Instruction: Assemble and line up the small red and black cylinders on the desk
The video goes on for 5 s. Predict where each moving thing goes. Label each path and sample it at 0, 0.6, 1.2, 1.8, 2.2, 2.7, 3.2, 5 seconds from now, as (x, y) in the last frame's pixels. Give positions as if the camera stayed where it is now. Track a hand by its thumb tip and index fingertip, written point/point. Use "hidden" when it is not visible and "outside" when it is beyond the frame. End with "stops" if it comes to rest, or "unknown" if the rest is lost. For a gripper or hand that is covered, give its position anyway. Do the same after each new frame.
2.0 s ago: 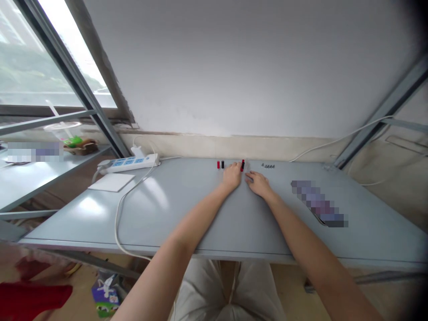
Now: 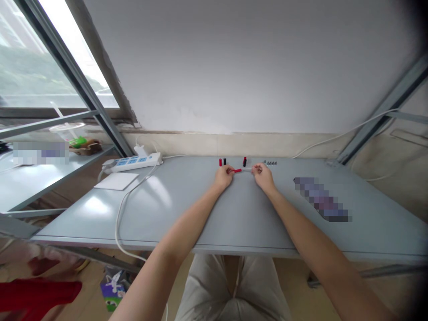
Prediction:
small red cylinder: (238, 170) (243, 171) (240, 170) (230, 162) stops
left hand: (232, 173)/(235, 172) (239, 172)/(240, 171) (237, 166)/(236, 163) (216, 160)/(218, 158) (226, 163)/(228, 166) (236, 172)/(237, 175) (236, 173)/(237, 175) unknown
right hand: (253, 167)/(252, 168) (247, 168)/(247, 169) (241, 174)/(240, 173) (231, 167)/(230, 167) (235, 169)/(234, 169) (245, 168)/(251, 165) stops

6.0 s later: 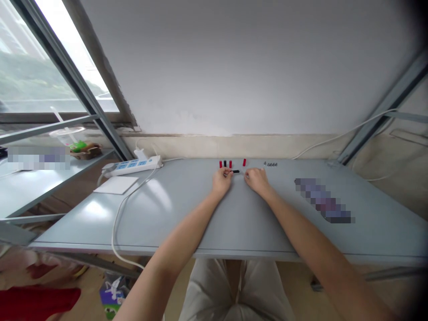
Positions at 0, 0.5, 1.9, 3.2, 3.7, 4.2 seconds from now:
small red cylinder: (244, 162) (244, 162) (244, 162) (244, 162) (246, 164) (243, 175)
left hand: (232, 173)/(232, 172) (233, 173)/(234, 172) (225, 167)/(226, 170) (236, 180)/(238, 182) (236, 180)/(237, 183) (237, 178)/(238, 168)
right hand: (246, 176)/(245, 177) (249, 174)/(248, 175) (238, 174)/(238, 173) (244, 168)/(250, 166) (245, 167)/(246, 167) (244, 177)/(244, 178)

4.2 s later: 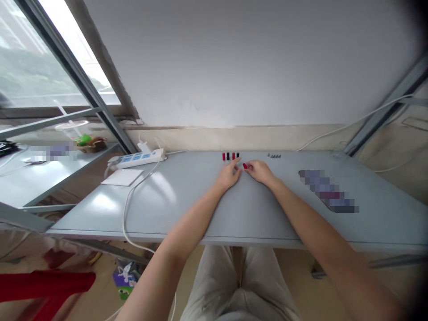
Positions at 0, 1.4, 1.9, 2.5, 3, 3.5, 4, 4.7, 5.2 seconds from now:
small red cylinder: (245, 166) (242, 163) (247, 159) stops
left hand: (240, 170)/(241, 160) (240, 165)/(240, 163) (235, 166)/(236, 165) (239, 174)/(241, 174) stops

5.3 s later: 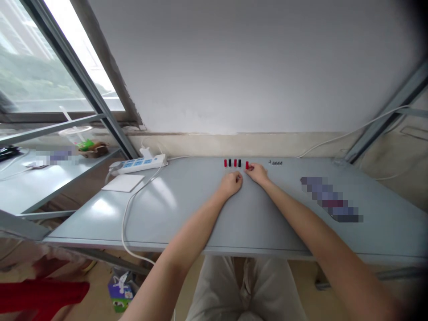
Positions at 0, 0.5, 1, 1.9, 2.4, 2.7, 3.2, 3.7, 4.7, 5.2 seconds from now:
small red cylinder: (247, 165) (245, 173) (240, 170) (251, 168) (252, 160) stops
left hand: (241, 178)/(242, 178) (240, 174)/(243, 172) (235, 170)/(237, 168) (242, 176)/(244, 171) (243, 179)/(246, 179) (243, 179)/(246, 180) (244, 179)/(246, 180) (241, 174)/(239, 156) (238, 170)/(240, 168) (237, 171)/(239, 168)
right hand: (245, 170)/(246, 170) (248, 175)/(248, 176) (253, 173)/(251, 174) (249, 171)/(250, 171) (251, 163)/(251, 164) (250, 163)/(251, 164) (253, 165)/(252, 166) (256, 170)/(255, 172) (249, 166)/(249, 174) (248, 168)/(249, 172)

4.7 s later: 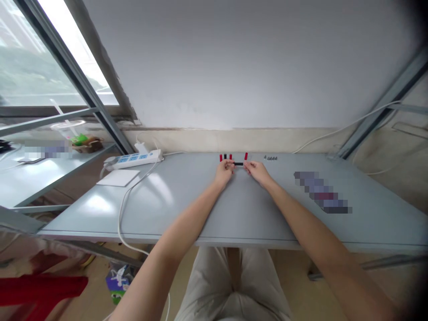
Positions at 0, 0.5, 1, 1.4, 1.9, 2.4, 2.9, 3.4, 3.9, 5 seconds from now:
small black cylinder: (239, 164) (238, 164) (236, 164) (236, 165) (236, 164) (243, 163) (248, 156) hidden hidden (245, 157)
clear plastic cap: hidden (243, 164) (244, 164) (241, 167) (241, 169) (252, 162) hidden hidden hidden hidden
left hand: (233, 165)/(235, 163) (232, 166)/(234, 163) (230, 164)/(232, 163) (233, 162)/(233, 163) (237, 166)/(235, 166) (242, 167)/(243, 166) (246, 161)/(245, 159) unknown
right hand: (243, 161)/(244, 169) (242, 163)/(244, 167) (243, 163)/(245, 164) (240, 170)/(241, 169) (243, 172)/(242, 170) (252, 165)/(252, 165) (248, 161)/(250, 162) (250, 163)/(250, 162) (250, 163)/(250, 163) (251, 166)/(249, 168)

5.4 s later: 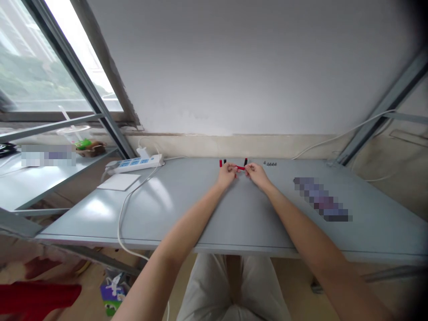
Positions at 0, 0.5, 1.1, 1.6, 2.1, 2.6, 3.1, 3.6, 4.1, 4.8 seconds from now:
clear plastic cap: hidden (243, 169) (243, 169) (248, 172) (250, 166) stops
left hand: (236, 168)/(238, 167) (238, 170)/(239, 169) (234, 170)/(235, 169) (234, 172)/(235, 171) (237, 175)/(237, 173) (243, 169)/(245, 168) (243, 169)/(245, 169) (245, 169)/(246, 170) (233, 175)/(230, 163) (228, 170)/(226, 158)
right hand: (245, 166)/(244, 170) (243, 166)/(243, 170) (244, 171)/(244, 170) (252, 173)/(250, 171) (250, 171)/(250, 171) stops

